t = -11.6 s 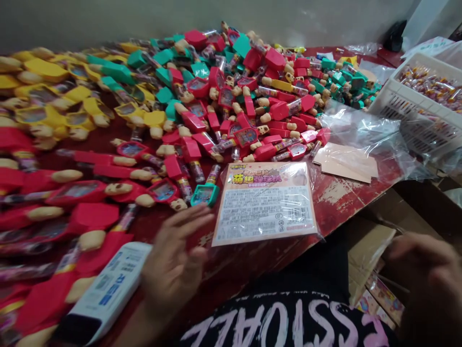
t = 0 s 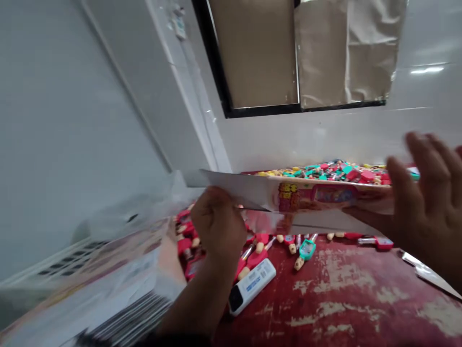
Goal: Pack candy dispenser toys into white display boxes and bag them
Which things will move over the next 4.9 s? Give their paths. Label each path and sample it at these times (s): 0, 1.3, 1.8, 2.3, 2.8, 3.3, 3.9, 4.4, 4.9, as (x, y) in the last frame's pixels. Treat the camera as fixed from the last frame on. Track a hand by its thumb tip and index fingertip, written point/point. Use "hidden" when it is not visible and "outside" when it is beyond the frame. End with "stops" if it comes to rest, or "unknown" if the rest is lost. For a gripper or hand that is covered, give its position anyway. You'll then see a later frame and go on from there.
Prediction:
white display box with printed sides: (303, 200) (362, 221) (350, 254) (352, 262) (345, 258) (346, 256) (346, 257) (348, 253) (362, 228)
right hand: (347, 209)/(364, 165) (398, 201)/(406, 182) (355, 265)/(355, 259) (357, 294)/(358, 273) (383, 307)/(377, 267) (377, 290)/(374, 265) (368, 278)/(372, 267) (380, 273)/(391, 264) (380, 287)/(377, 289)

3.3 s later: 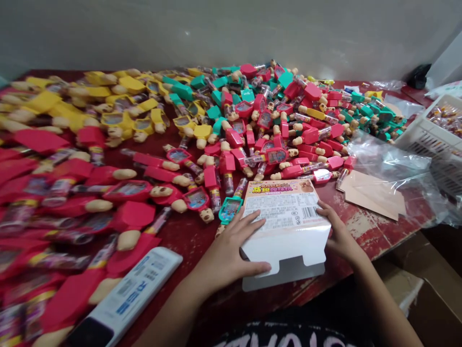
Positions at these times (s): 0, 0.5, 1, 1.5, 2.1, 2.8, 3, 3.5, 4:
white display box with printed sides: (284, 222) (285, 219) (288, 221) (312, 194) (273, 181) (284, 172) (290, 169) stops
tan cardboard insert: (373, 195) (373, 195) (373, 195) (373, 195) (373, 195) (373, 195) (374, 200) (402, 174) (334, 235)
left hand: (268, 261)/(265, 220) (267, 228)/(268, 213) (267, 290)/(260, 280) (303, 260)/(299, 250) (296, 236)/(291, 217) (297, 233)/(289, 210) (294, 229)/(290, 209) (289, 249)/(297, 234) (290, 228)/(288, 219)
right hand: (316, 235)/(316, 212) (308, 223)/(313, 212) (323, 228)/(333, 212) (323, 247)/(318, 242) (299, 167)/(319, 123) (346, 207)/(352, 201) (349, 209)/(350, 205) (418, 193)/(410, 182) (349, 247)/(379, 224)

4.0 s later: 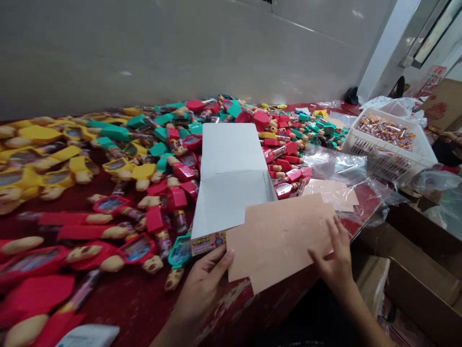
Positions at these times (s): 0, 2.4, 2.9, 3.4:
tan cardboard insert: (282, 241) hidden hidden (311, 237)

